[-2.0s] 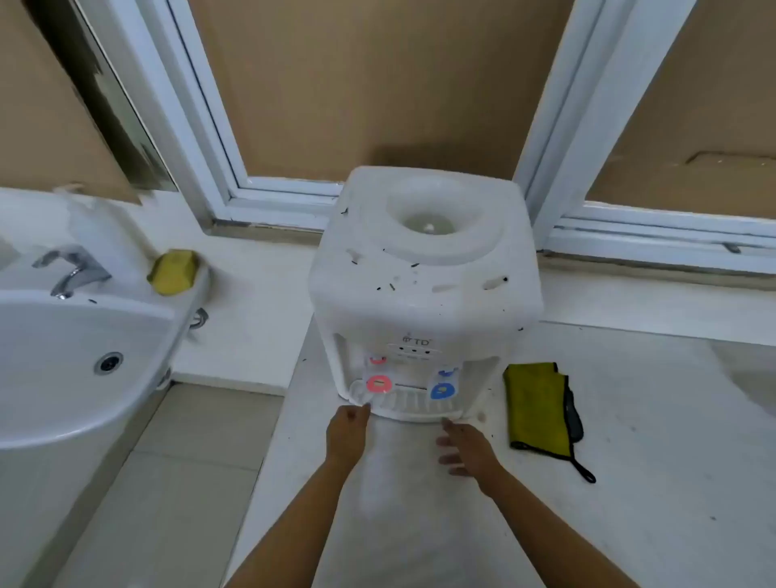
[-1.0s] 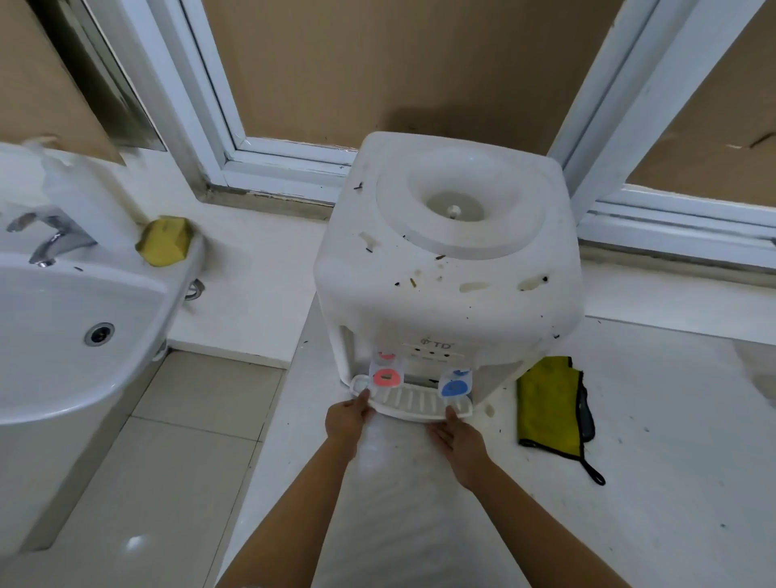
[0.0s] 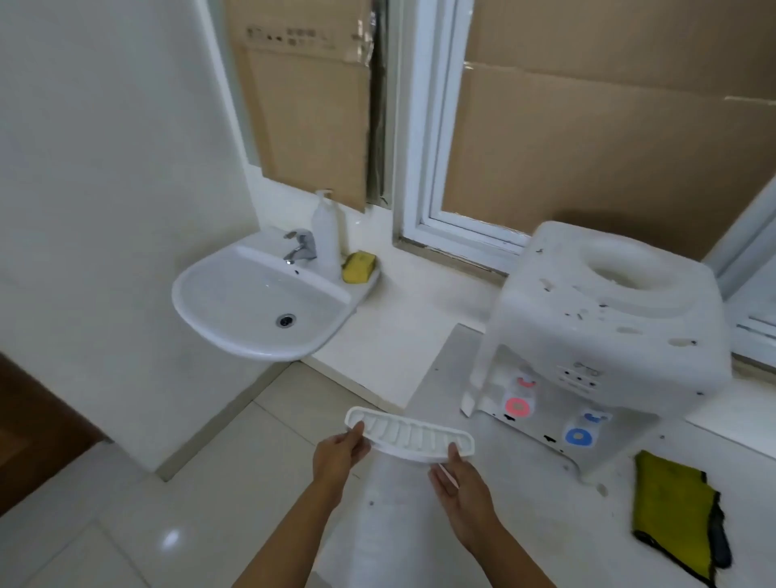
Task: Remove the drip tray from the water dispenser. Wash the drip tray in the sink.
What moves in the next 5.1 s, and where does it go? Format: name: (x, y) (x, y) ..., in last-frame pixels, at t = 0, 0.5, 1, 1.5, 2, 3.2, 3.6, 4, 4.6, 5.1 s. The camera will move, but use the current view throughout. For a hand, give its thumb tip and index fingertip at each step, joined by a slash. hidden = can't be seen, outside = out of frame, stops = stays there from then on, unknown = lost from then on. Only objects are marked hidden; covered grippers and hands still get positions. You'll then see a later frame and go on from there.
white slotted drip tray: (410, 436) (297, 376) (274, 323) (291, 299) (295, 291) (268, 263) (264, 255) (262, 254) (261, 258) (261, 272)
left hand: (365, 427)/(367, 446) (255, 359)/(261, 379) (240, 318)/(248, 329) (266, 302)/(276, 311) (276, 302)/(287, 312) (266, 260)/(282, 253) (261, 259)/(270, 251) (257, 259)/(265, 250) (258, 262)/(266, 255) (258, 262)/(255, 263)
right hand: (447, 450)/(439, 452) (328, 390)/(326, 390) (302, 329)/(299, 335) (312, 298)/(311, 303) (306, 285)/(312, 293) (272, 252)/(283, 252) (263, 253)/(275, 247) (262, 252)/(275, 246) (261, 256)/(273, 248) (295, 236)/(291, 246)

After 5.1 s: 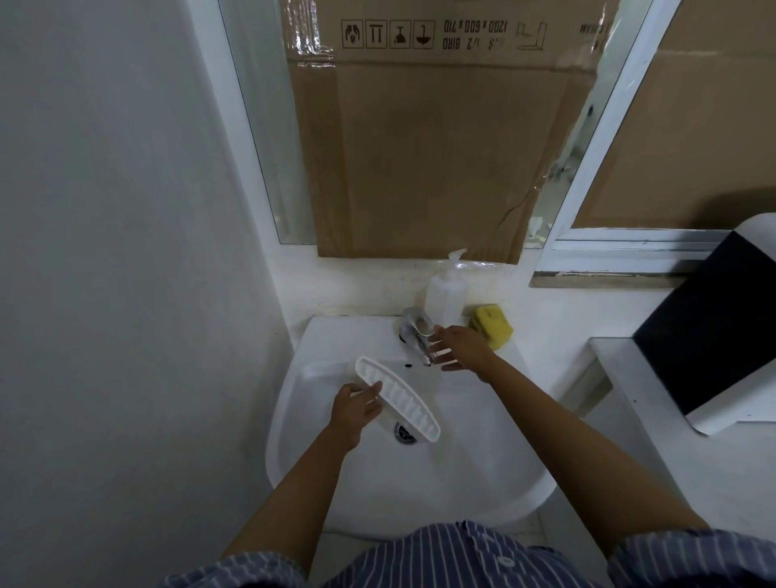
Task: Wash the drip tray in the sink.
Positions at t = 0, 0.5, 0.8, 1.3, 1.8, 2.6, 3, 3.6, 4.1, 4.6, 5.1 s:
white slotted drip tray: (398, 399) (409, 403) (412, 400) (413, 390) (404, 392) (401, 396) (427, 387) (416, 391) (393, 389) (436, 380) (465, 380)
left hand: (382, 386)/(369, 389) (391, 393)/(385, 397) (394, 392)/(386, 395) (395, 386)/(388, 389) (386, 387)/(379, 389) (381, 387)/(377, 397) (407, 379)/(406, 389) (392, 386)/(391, 395) (377, 394)/(374, 395) (406, 398)/(407, 400) (421, 374)/(428, 388)
right hand: (437, 329)/(432, 345) (431, 332)/(426, 358) (425, 320)/(420, 331) (426, 309)/(420, 319) (469, 368)/(471, 386) (442, 382)/(448, 401) (469, 375)/(470, 399) (441, 373)/(446, 397) (431, 378)/(435, 384) (485, 358)/(481, 363) (515, 359)/(510, 355)

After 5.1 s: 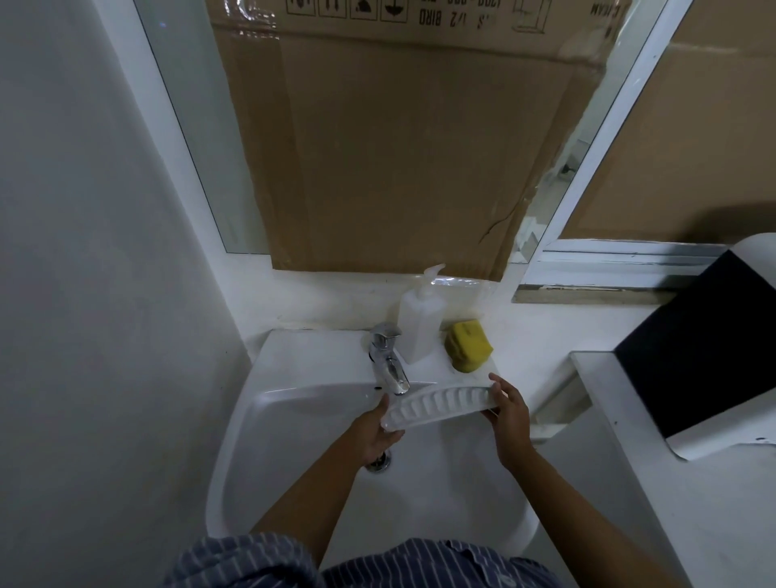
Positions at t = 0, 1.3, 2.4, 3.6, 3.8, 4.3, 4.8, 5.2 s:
white slotted drip tray: (439, 405) (358, 418) (428, 403) (355, 409) (352, 406) (356, 410) (414, 415) (436, 425)
left hand: (391, 398)/(399, 411) (310, 413)/(311, 431) (383, 426)/(388, 423) (308, 408)/(304, 403) (298, 407)/(292, 397) (303, 418)/(297, 402) (363, 417)/(353, 403) (393, 406)/(384, 393)
right hand: (494, 385)/(488, 378) (407, 400)/(404, 405) (476, 381)/(476, 381) (403, 407)/(401, 409) (400, 405)/(394, 405) (413, 411)/(407, 400) (470, 427)/(467, 409) (486, 455)/(485, 441)

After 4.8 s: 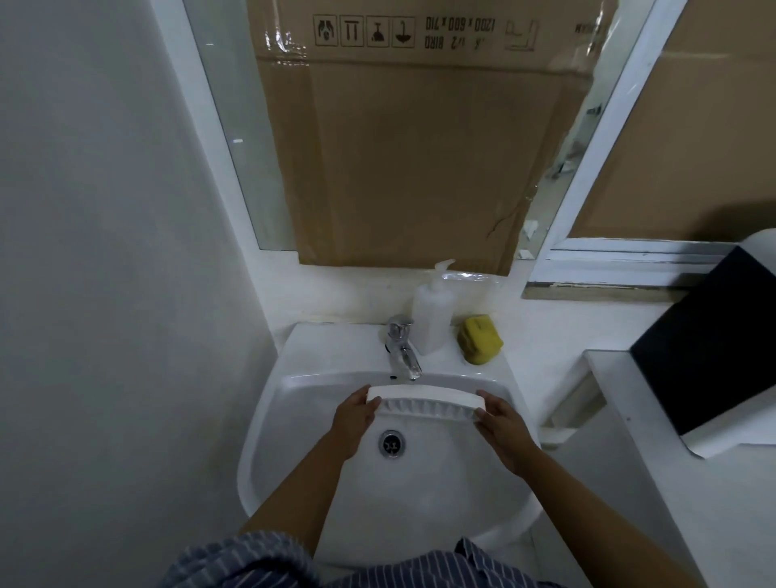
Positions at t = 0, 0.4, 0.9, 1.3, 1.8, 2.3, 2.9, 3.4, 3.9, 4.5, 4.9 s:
white slotted drip tray: (426, 401) (447, 412) (434, 408) (379, 404) (371, 406) (413, 408) (422, 400) (397, 395) (391, 409) (406, 428) (405, 438)
left hand: (378, 402)/(370, 391) (407, 393)/(398, 382) (392, 390)/(389, 400) (336, 402)/(335, 415) (320, 415)/(324, 417) (364, 403)/(360, 402) (380, 399)/(382, 388) (356, 402)/(358, 390) (355, 408)/(350, 418) (371, 433)/(373, 452) (389, 430)/(377, 421)
right hand: (479, 414)/(476, 398) (494, 440)/(493, 428) (483, 408)/(477, 407) (428, 392)/(423, 395) (420, 397)/(416, 393) (460, 421)/(457, 402) (470, 400)/(471, 393) (442, 394)/(444, 386) (437, 389)/(440, 399) (436, 396)/(447, 397) (415, 402)/(430, 397)

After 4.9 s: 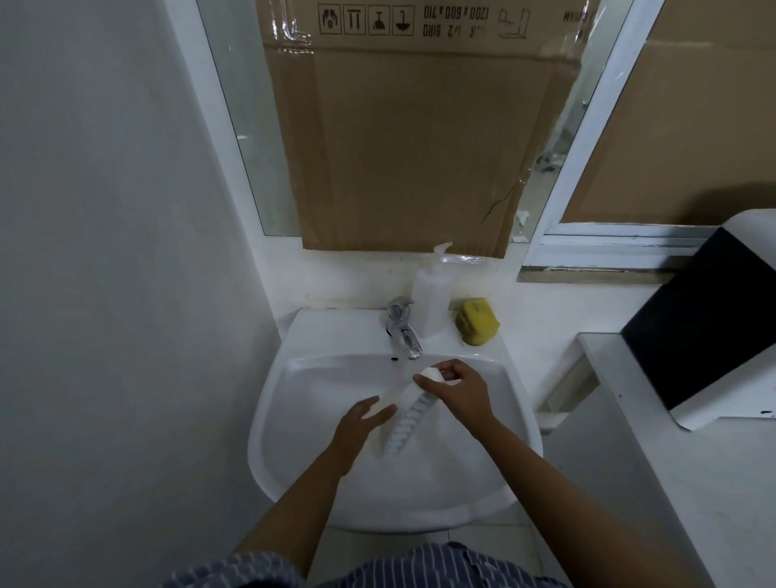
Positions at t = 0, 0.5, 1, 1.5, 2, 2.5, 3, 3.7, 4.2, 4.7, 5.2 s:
white slotted drip tray: (407, 412) (397, 401) (369, 393) (375, 390) (387, 391) (399, 396) (400, 401) (404, 402) (401, 398) (409, 406) (392, 398)
left hand: (392, 405)/(381, 399) (393, 418)/(382, 403) (366, 405)/(355, 392) (372, 402)/(363, 389) (387, 396)/(379, 383) (373, 426)/(362, 398) (365, 420)/(366, 412) (411, 417)/(404, 391) (406, 414)/(398, 397) (414, 415)/(411, 394) (382, 393)/(379, 394)
right hand: (417, 377)/(431, 373) (417, 356)/(424, 368) (412, 302)/(410, 315) (416, 332)/(415, 341) (394, 368)/(397, 345) (412, 383)/(410, 360) (414, 387)/(413, 366) (410, 385)/(406, 367) (436, 362)/(429, 366) (468, 386)/(455, 401) (449, 411)/(453, 427)

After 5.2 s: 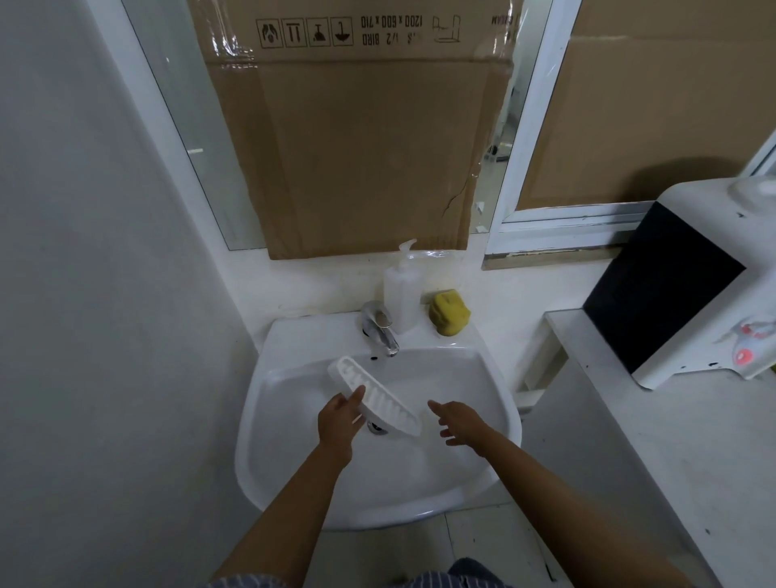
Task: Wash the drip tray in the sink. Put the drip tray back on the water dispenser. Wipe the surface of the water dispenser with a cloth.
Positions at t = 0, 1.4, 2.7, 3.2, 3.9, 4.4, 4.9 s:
white slotted drip tray: (375, 396) outside (773, 455) (759, 451) stops
left hand: (365, 393)/(362, 394) outside/(757, 539) (713, 458)/(697, 458) (699, 449)/(685, 446) outside outside outside
right hand: (431, 402)/(437, 416) outside outside outside outside outside outside

